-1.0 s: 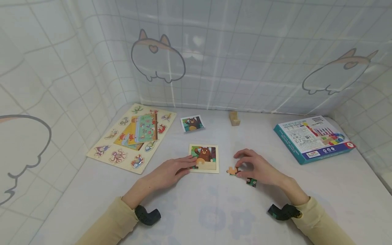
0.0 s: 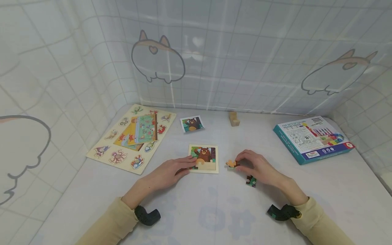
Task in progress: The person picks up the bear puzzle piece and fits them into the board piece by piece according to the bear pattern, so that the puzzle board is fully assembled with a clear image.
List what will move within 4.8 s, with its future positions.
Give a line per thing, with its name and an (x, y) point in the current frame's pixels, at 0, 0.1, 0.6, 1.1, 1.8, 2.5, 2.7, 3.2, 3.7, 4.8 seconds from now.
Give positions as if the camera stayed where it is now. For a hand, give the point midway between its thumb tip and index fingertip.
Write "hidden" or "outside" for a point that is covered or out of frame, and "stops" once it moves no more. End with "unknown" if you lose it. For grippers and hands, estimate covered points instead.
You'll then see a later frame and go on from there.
orange and brown bear puzzle piece: (232, 164) (232, 163) (231, 161) (224, 164) (208, 165) (204, 165) stops
green and dark brown puzzle piece: (251, 181) (251, 180) (248, 178) (244, 180) hidden hidden hidden hidden hidden (232, 169)
right hand: (231, 168) (231, 167) (231, 164) (223, 166) (207, 167) (200, 168) (200, 168) (200, 167) (200, 167) (224, 173)

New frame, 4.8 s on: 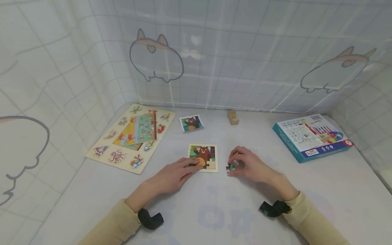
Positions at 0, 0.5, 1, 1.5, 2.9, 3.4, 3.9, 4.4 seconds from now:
green and dark brown puzzle piece: (231, 168) (242, 156) (243, 153) (245, 149) (220, 153) (213, 161) (212, 164) (212, 164)
right hand: (224, 172) (235, 160) (241, 157) (244, 152) (217, 157) (209, 163) (208, 166) (207, 168)

